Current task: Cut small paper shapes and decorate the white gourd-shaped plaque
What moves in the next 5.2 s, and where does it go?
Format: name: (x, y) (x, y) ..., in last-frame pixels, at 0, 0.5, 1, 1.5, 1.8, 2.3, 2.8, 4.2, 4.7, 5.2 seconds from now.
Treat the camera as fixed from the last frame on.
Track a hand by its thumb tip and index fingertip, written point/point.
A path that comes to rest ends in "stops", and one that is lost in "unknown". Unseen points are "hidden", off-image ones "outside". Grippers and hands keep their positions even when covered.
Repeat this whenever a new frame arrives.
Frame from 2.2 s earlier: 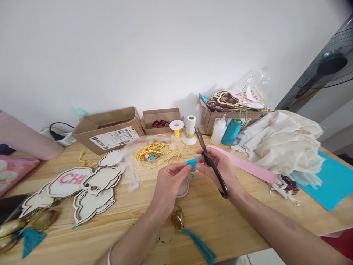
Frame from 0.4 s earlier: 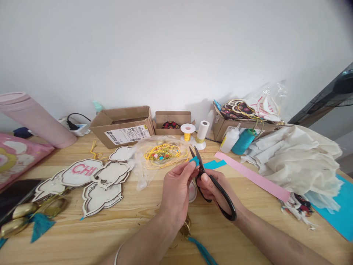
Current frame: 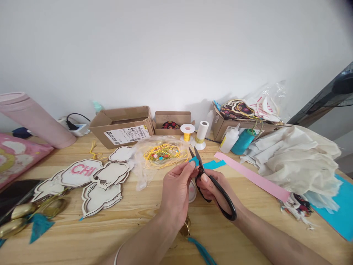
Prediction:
black scissors: (207, 178) (207, 178) (210, 177) (213, 176) (218, 177) (225, 178) (222, 177) (221, 169) (223, 167) (214, 179)
small blue paper piece: (195, 162) (195, 162) (195, 163) (195, 165) (196, 167) (199, 171) (207, 183) (203, 169) (203, 170) (194, 163)
left hand: (197, 161)/(197, 162) (197, 161)/(197, 162) (197, 161)/(197, 161) (196, 164)/(196, 163) (198, 167)/(198, 167) (200, 172)/(200, 174) (207, 184)/(208, 186) (205, 173)/(205, 169) (203, 170)/(202, 168) (195, 164)/(194, 161)
right hand: (201, 174)/(196, 182) (200, 173)/(196, 183) (203, 175)/(195, 182) (207, 176)/(205, 188) (211, 179)/(205, 185) (217, 183)/(219, 188) (209, 184)/(208, 177) (206, 172)/(209, 161) (210, 166)/(208, 161) (207, 181)/(198, 184)

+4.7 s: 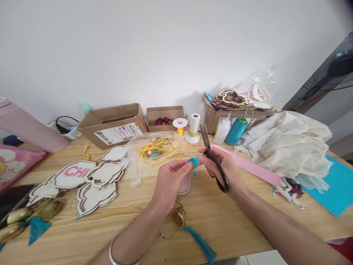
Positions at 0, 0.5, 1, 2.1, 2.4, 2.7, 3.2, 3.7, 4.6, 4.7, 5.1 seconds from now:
black scissors: (212, 158) (203, 170) (202, 169) (201, 170) (201, 170) (203, 170) (206, 170) (210, 171) stops
small blue paper piece: (194, 162) (184, 156) (183, 156) (183, 155) (183, 155) (183, 156) (185, 158) (185, 160) stops
left hand: (193, 162)/(193, 160) (185, 157)/(184, 154) (185, 157)/(185, 155) (185, 155)/(184, 154) (185, 155)/(183, 153) (185, 156)/(183, 155) (185, 158)/(186, 157) (188, 161)/(188, 160) (188, 160)/(180, 158) (187, 160)/(178, 158) (187, 162)/(176, 159)
right hand: (199, 157)/(198, 153) (194, 172)/(189, 177) (193, 170)/(190, 175) (192, 168)/(193, 177) (191, 169)/(189, 176) (191, 170)/(189, 176) (195, 174)/(193, 177) (198, 175)/(199, 181) stops

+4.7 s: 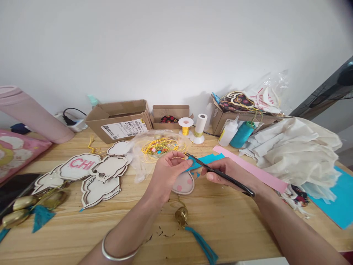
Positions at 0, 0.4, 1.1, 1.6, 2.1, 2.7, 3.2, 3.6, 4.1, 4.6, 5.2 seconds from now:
black scissors: (216, 173) (217, 174) (211, 171) (204, 171) (203, 172) (203, 172) (206, 171) (205, 172) (209, 171) (215, 172) (222, 158)
small blue paper piece: (191, 160) (191, 161) (190, 159) (188, 156) (188, 155) (188, 156) (187, 155) (188, 155) (188, 156) (190, 159) (194, 166)
left hand: (194, 160)/(184, 157) (193, 161)/(182, 158) (191, 158)/(180, 155) (188, 155)/(178, 153) (189, 155)/(178, 153) (189, 154)/(177, 153) (188, 155)/(178, 152) (189, 154)/(178, 153) (190, 156)/(179, 153) (192, 160)/(181, 155) (196, 167)/(186, 159)
right hand: (205, 176)/(204, 183) (205, 176)/(205, 183) (202, 174)/(202, 181) (198, 169)/(195, 180) (197, 169)/(194, 178) (197, 169)/(202, 181) (196, 171)/(197, 179) (198, 168)/(205, 181) (198, 172)/(199, 179) (202, 176)/(210, 182) (208, 161)/(210, 162)

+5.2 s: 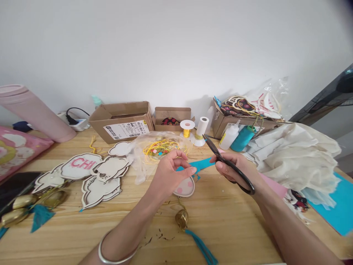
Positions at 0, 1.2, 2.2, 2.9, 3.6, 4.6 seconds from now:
black scissors: (224, 161) (220, 165) (212, 174) (211, 174) (214, 175) (218, 178)
small blue paper piece: (196, 169) (201, 164) (194, 162) (194, 162) (194, 165) (195, 168)
left hand: (197, 169)/(187, 161) (204, 168)/(202, 168) (196, 161)/(196, 162) (196, 161)/(196, 161) (196, 164)/(198, 163) (196, 169)/(195, 170)
right hand: (210, 164)/(211, 165) (203, 168)/(207, 158) (204, 176)/(199, 180) (202, 178)/(197, 176) (206, 181)/(200, 182) (208, 184)/(203, 185)

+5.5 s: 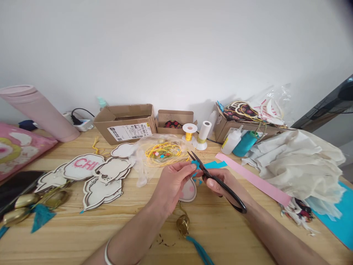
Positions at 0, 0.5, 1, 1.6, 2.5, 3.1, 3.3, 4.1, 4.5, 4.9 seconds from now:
black scissors: (212, 178) (212, 179) (211, 178) (211, 178) (213, 179) (215, 179) (215, 179) (219, 180) (222, 182) (229, 167)
small blue paper piece: (195, 165) (195, 165) (194, 165) (194, 165) (195, 166) (196, 167) (196, 167) (197, 170) (197, 173) (200, 172)
left hand: (198, 164)/(199, 166) (197, 164)/(198, 165) (197, 163)/(197, 165) (197, 163)/(197, 166) (197, 165)/(196, 165) (197, 166)/(197, 166) (198, 165)/(197, 165) (198, 169)/(198, 169) (198, 173)/(197, 174) (201, 173)/(202, 174)
right hand: (206, 180)/(196, 180) (207, 182)/(197, 181) (205, 179)/(200, 183) (204, 179)/(202, 184) (206, 180)/(203, 186) (208, 181)/(210, 189) (208, 180)/(210, 190) (210, 184)/(209, 190) (212, 188)/(211, 191) (217, 167)/(214, 169)

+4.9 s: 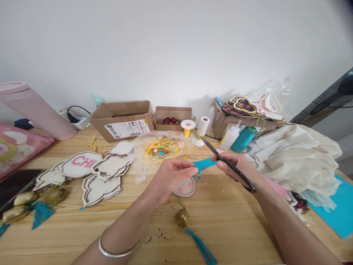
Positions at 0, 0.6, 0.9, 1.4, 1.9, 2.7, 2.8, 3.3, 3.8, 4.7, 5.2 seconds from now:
black scissors: (226, 162) (219, 176) (218, 170) (217, 167) (222, 171) (214, 177) (214, 178) (215, 178) (216, 178) (215, 177) (243, 170)
small blue paper piece: (198, 168) (195, 169) (198, 167) (201, 166) (200, 165) (194, 167) (194, 167) (194, 167) (194, 167) (194, 166) (181, 151)
left hand: (199, 169)/(200, 169) (196, 168)/(198, 167) (199, 172)/(200, 165) (202, 170)/(200, 168) (197, 166)/(196, 165) (197, 165)/(192, 168) (196, 166)/(192, 168) (195, 166)/(190, 168) (195, 167)/(191, 168) (196, 167)/(191, 168) (181, 148)/(181, 149)
right hand: (214, 162)/(212, 164) (213, 183)/(204, 183) (205, 175)/(202, 171) (202, 173)/(199, 161) (210, 177)/(207, 169) (206, 182)/(199, 183) (205, 182)/(199, 183) (206, 182)/(198, 184) (206, 182)/(200, 184) (206, 181)/(203, 187) (245, 174)/(234, 167)

